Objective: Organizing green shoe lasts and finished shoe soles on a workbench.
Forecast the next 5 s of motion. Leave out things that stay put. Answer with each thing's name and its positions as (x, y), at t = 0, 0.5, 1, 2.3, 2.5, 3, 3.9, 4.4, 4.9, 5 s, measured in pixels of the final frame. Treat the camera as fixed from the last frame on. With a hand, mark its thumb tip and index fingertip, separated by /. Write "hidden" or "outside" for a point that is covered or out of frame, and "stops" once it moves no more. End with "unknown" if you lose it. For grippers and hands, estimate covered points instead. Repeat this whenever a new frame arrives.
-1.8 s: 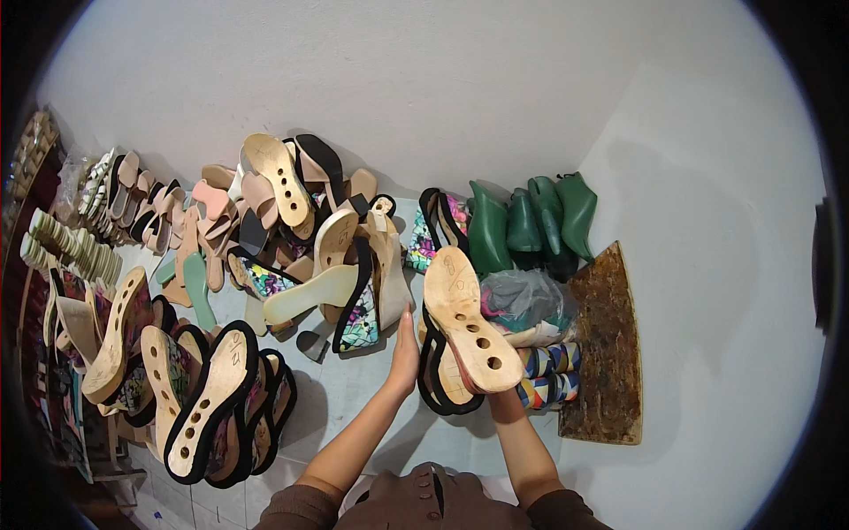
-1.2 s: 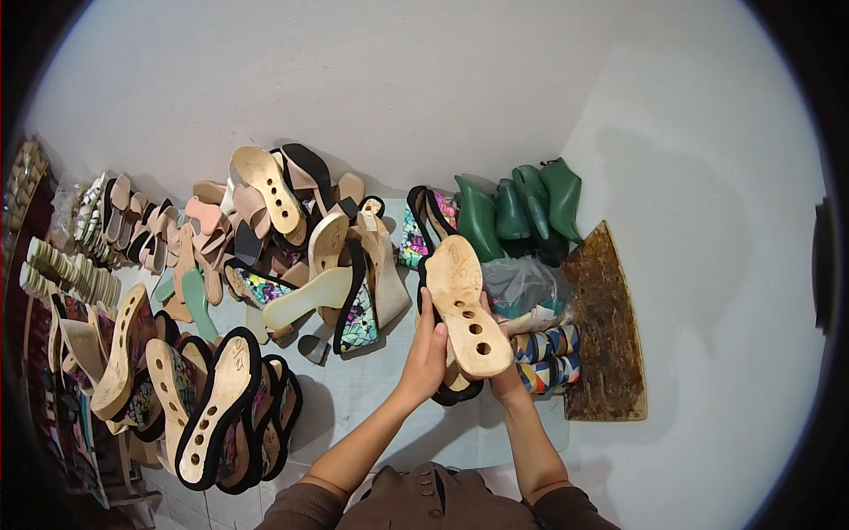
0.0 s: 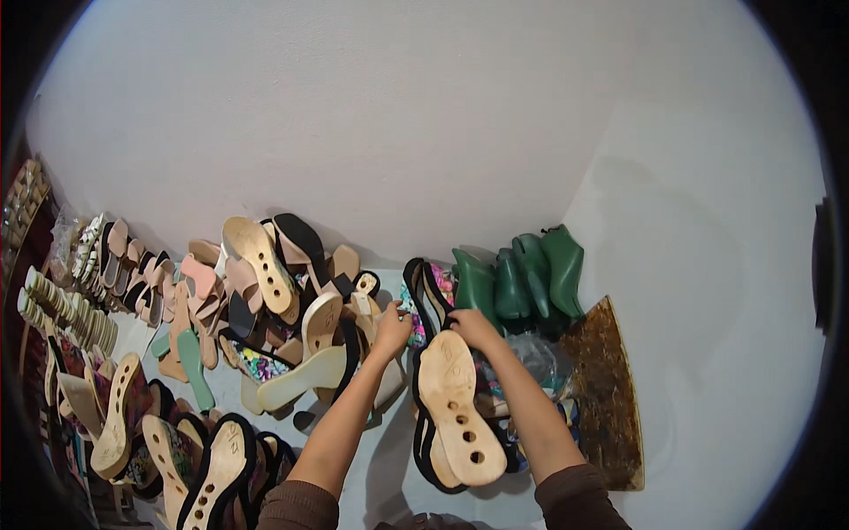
blue floral wedge sole with black trim: (414, 299) (410, 289) (396, 279) (444, 267) (443, 266) (446, 271) (450, 275) (462, 256) stops
pink floral wedge sole with black trim: (439, 290) (435, 283) (426, 280) (479, 260) (479, 263) (477, 271) (483, 274) (488, 264) stops
left hand: (405, 314)/(395, 301) (426, 319)/(394, 295) (414, 293)/(380, 277) (452, 286)/(422, 263) (452, 288)/(426, 263) (456, 304)/(437, 273) (450, 309)/(425, 285) (457, 293)/(447, 281) (428, 300)/(428, 298) (424, 301)/(424, 299)
right hand: (448, 322)/(449, 314) (430, 328)/(443, 304) (439, 285)/(441, 279) (482, 299)/(493, 278) (485, 300)/(494, 280) (481, 299)/(491, 287) (475, 306)/(477, 297) (461, 307)/(470, 282) (448, 309)/(452, 282) (448, 309)/(452, 282)

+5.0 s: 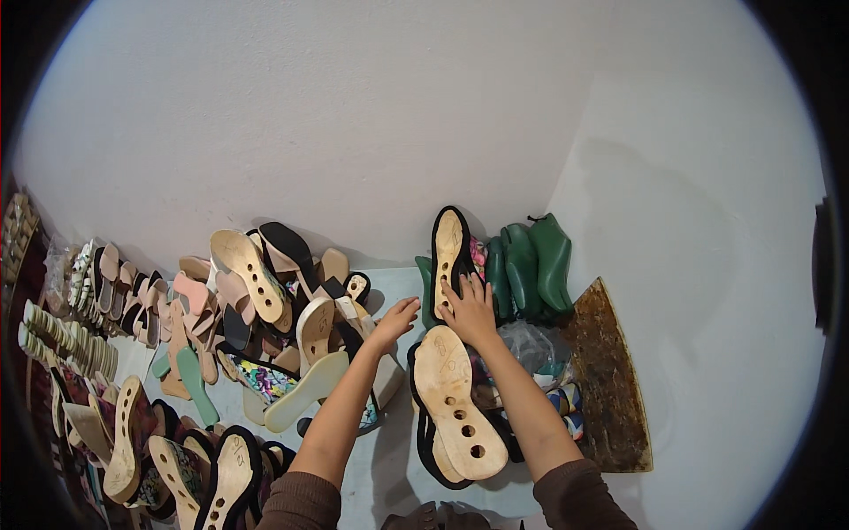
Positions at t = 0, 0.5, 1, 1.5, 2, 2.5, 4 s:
stack of wooden wedge soles: (454, 408) (454, 408) (451, 407) (445, 402) (479, 451) (513, 460) (522, 463)
pink floral wedge sole with black trim: (474, 258) (468, 260) (471, 277) stops
left hand: (418, 300)/(418, 298) (415, 296)/(415, 298) (387, 397)/(394, 383) (414, 411)/(416, 398) (445, 450)/(442, 432) (474, 455)/(464, 433) (481, 458)/(473, 438)
right hand: (442, 307)/(444, 279) (443, 302)/(445, 279) (484, 383)/(465, 371) (455, 396)/(427, 396) unknown

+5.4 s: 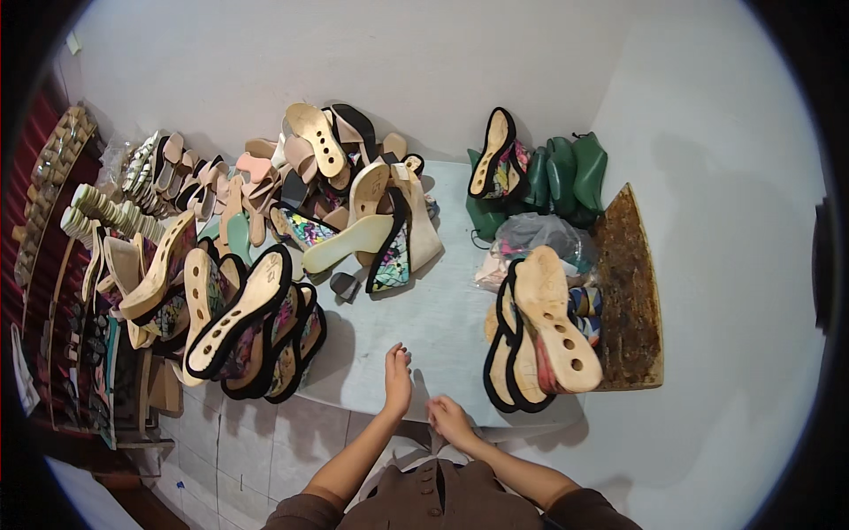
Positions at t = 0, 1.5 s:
pale cream flat sole: (348, 242) (370, 260)
tan heel block: (361, 274) (400, 309)
left hand: (397, 351)/(399, 342) (348, 301)/(350, 294)
right hand: (430, 401)/(426, 402) (391, 305)/(412, 300)

